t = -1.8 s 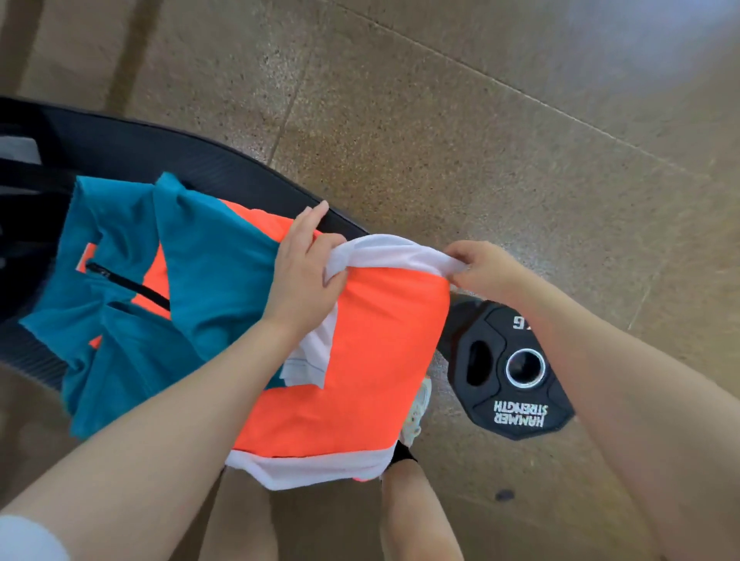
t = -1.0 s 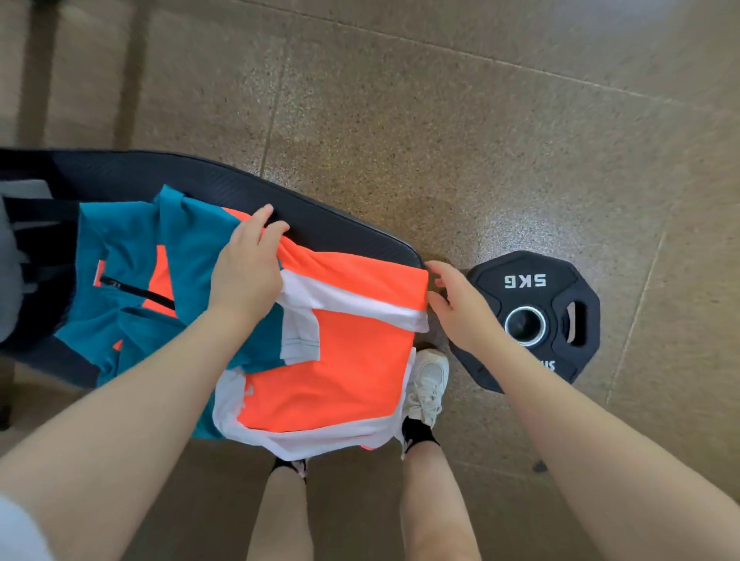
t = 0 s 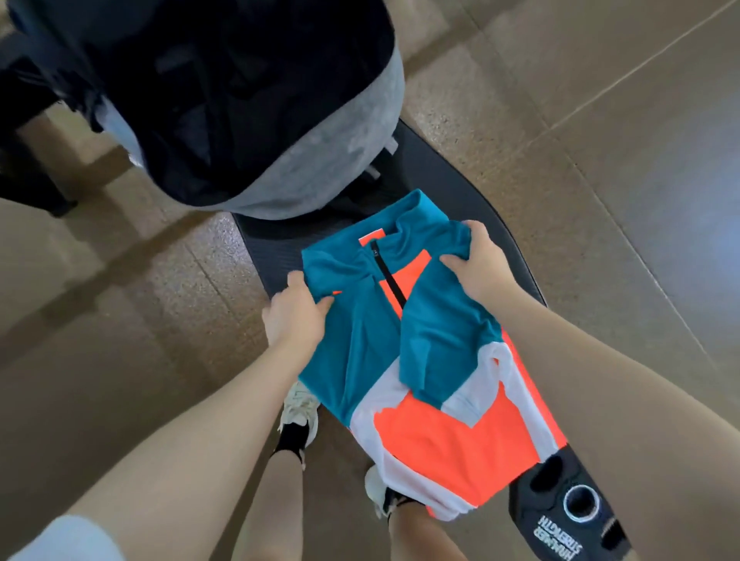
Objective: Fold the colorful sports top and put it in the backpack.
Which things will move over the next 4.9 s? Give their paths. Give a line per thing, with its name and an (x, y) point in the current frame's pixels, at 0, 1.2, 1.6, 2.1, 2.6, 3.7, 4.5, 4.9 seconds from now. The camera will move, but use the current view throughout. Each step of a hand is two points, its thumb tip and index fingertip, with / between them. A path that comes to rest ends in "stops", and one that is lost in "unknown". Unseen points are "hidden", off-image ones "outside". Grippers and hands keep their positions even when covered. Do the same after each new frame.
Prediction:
teal, orange and white sports top: (428, 353) (423, 335) (424, 334) (432, 336) (435, 331) (436, 356) (452, 407) (457, 421)
left hand: (328, 293)/(302, 283) (408, 361)/(391, 335) (380, 327)/(375, 320) (399, 281)/(385, 267) (383, 276)/(371, 264) (433, 535)/(396, 511) (455, 531)/(458, 519) outside/(478, 553)
right hand: (449, 251)/(462, 223) (457, 264)/(471, 291) (441, 297)/(445, 308) (443, 352)/(437, 378) (424, 373)/(425, 374) (583, 473)/(576, 440) (550, 469)/(548, 464) (550, 537)/(545, 521)

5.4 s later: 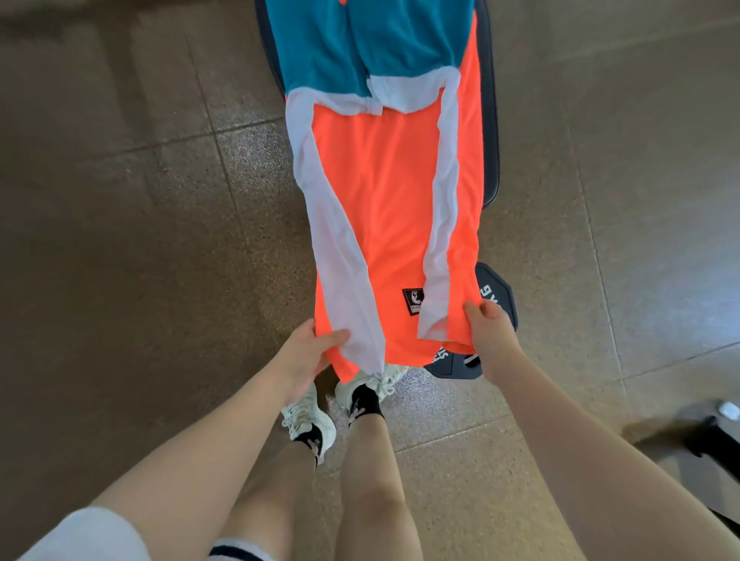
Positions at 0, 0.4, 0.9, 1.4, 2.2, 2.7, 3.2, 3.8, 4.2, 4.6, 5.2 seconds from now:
teal, orange and white sports top: (384, 150) (408, 110) (394, 29) (383, 68) (378, 34) (372, 17) (371, 25) (381, 45) (381, 51) (377, 65) (459, 18)
left hand: (346, 332)/(347, 318) (358, 288)/(337, 276) (309, 59)/(302, 47) outside outside outside (308, 44)/(288, 52) (304, 119)/(303, 151) (294, 151)/(292, 152) (250, 122)/(231, 95) outside
right hand: (468, 302)/(458, 308) (513, 261)/(503, 274) (475, 41)/(490, 43) (453, 0)/(455, 8) outside outside (464, 72)/(475, 84) (462, 135)/(479, 152) (474, 154)/(477, 156) (509, 154)/(528, 136) outside

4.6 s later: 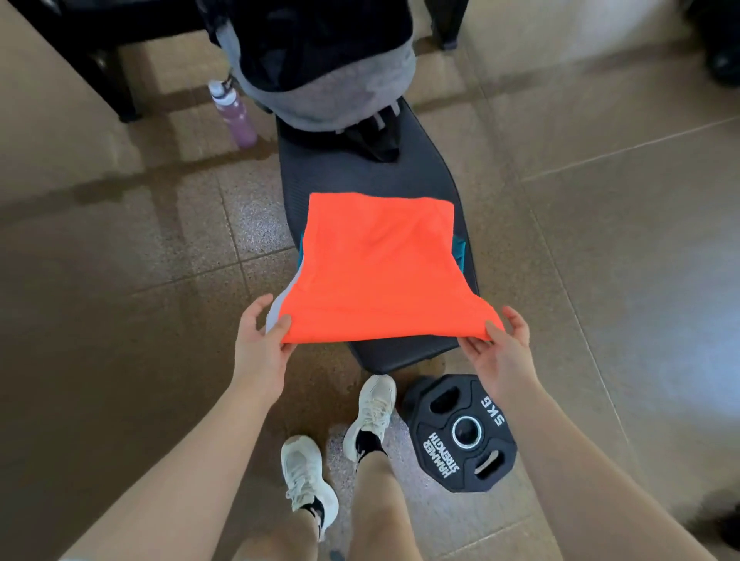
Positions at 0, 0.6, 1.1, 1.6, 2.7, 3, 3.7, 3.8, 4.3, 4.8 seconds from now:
teal, orange and white sports top: (379, 272) (432, 320) (381, 213) (375, 210) (376, 240) (382, 242) (394, 246) (397, 246) (402, 215) (379, 213)
left hand: (288, 317)/(273, 296) (306, 248)/(307, 244) (297, 149)/(296, 144) (295, 212)/(297, 203) (361, 260)/(351, 208) (363, 260)/(350, 213) (390, 265)/(396, 215) (389, 266)/(394, 217) (430, 237)/(435, 215) (335, 176)/(346, 198)
right hand: (484, 323)/(497, 306) (569, 249)/(576, 243) (458, 148)/(461, 138) (460, 218)/(461, 216) (394, 233)/(406, 205) (440, 231)/(455, 205) (429, 229)/(443, 220) (430, 239)/(445, 240) (447, 206)/(460, 197) (340, 241)/(347, 214)

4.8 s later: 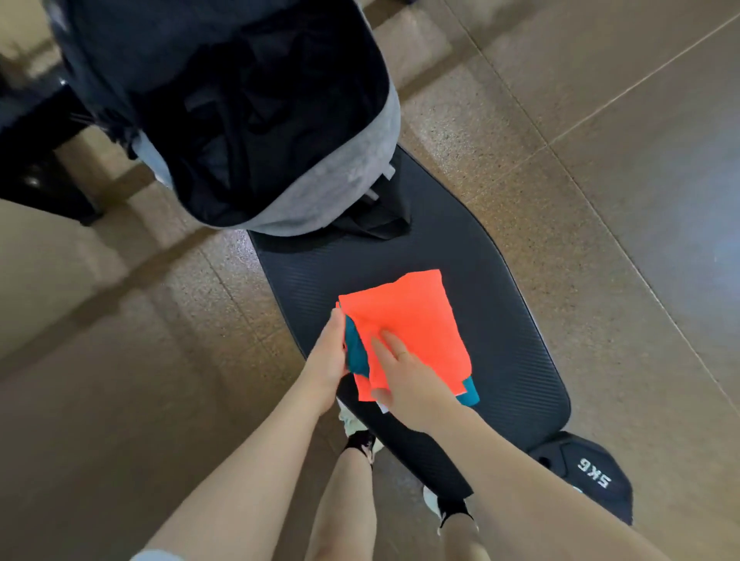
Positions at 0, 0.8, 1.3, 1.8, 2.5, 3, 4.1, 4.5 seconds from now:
teal, orange and white sports top: (410, 330) (413, 342) (400, 412) (142, 483) (100, 57) (246, 57) (233, 43) (243, 53)
gray and black backpack: (237, 104) (237, 104) (237, 104) (237, 104) (237, 104) (237, 104) (253, 82) (246, 72)
left hand: (341, 302)/(362, 310) (399, 292)/(386, 266) (383, 417)/(377, 383) (170, 438)/(138, 371) (71, 39)/outside (212, 33)/(225, 20) (179, 47)/(181, 15) (186, 71)/(192, 26)
right hand: (373, 381)/(369, 333) (456, 317)/(468, 292) (422, 401)/(417, 372) (226, 438)/(231, 305) (148, 42)/outside (283, 50)/outside (246, 109)/(273, 116) (323, 188)/(297, 173)

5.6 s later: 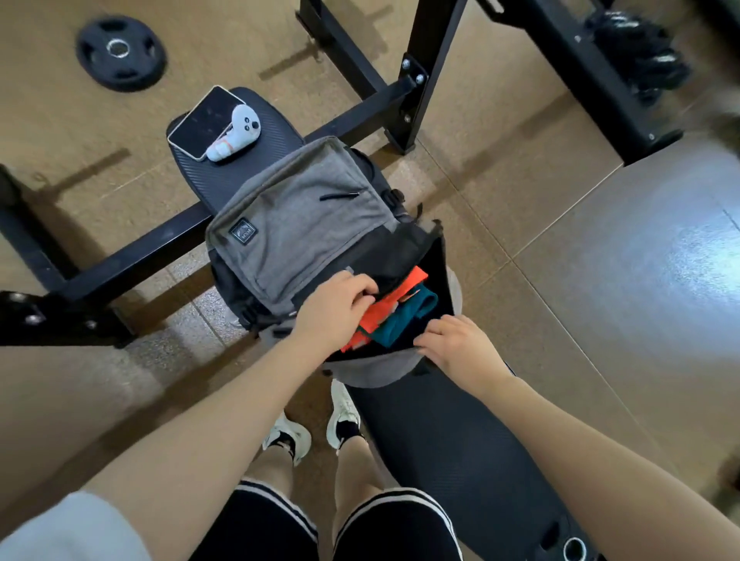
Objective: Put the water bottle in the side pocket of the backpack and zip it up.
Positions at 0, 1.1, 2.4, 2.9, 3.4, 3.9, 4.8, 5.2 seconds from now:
gray and black backpack: (330, 254) (298, 351) (217, 426) (223, 426) (170, 458) (185, 435) (169, 441) (163, 436)
left hand: (371, 290)/(374, 287) (284, 389)/(255, 419) (185, 474)/(187, 461) (194, 453)/(182, 456) (151, 457)/(129, 448) (169, 440)/(165, 411) (193, 394)/(185, 387) (186, 375)/(184, 390)
right hand: (423, 357)/(418, 351) (311, 343)/(314, 329) (230, 455)/(233, 450) (219, 491)/(224, 495) (174, 532)/(168, 515) (215, 398)/(211, 358) (211, 407)/(203, 397) (295, 326)/(303, 326)

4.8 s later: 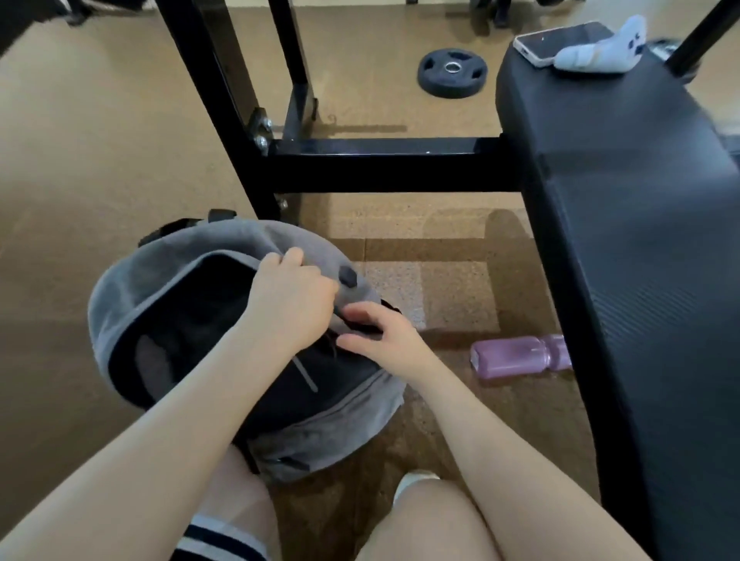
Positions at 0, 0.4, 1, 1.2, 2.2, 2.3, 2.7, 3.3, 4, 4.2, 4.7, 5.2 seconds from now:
gray and black backpack: (249, 347) (254, 332) (277, 307) (271, 310) (206, 408) (189, 442) (273, 411) (282, 453) (295, 487) (296, 495) (278, 489) (242, 511)
purple water bottle: (523, 356) (523, 356) (492, 326) (431, 334) (415, 287) (406, 306) (448, 339) (458, 357) (393, 356) (376, 375) (385, 366) (374, 372)
left hand: (338, 290)/(332, 278) (344, 268)/(324, 288) (357, 270)/(345, 283) (355, 274)/(339, 282) (302, 333)/(276, 353) (295, 356)/(258, 359) (385, 385)/(387, 339) (399, 413)/(391, 373) (323, 384)/(321, 386) (331, 387)/(323, 384) (397, 407)/(400, 334) (338, 410)/(376, 353)
right hand: (336, 337)/(335, 318) (468, 355)/(471, 368) (448, 333)/(468, 357) (421, 380)/(461, 371) (399, 309)/(441, 260) (390, 324)/(427, 270) (417, 356)/(463, 301) (420, 370)/(439, 336) (379, 389)/(388, 349) (365, 390)/(376, 347) (381, 386)/(373, 333) (373, 379)/(370, 376)

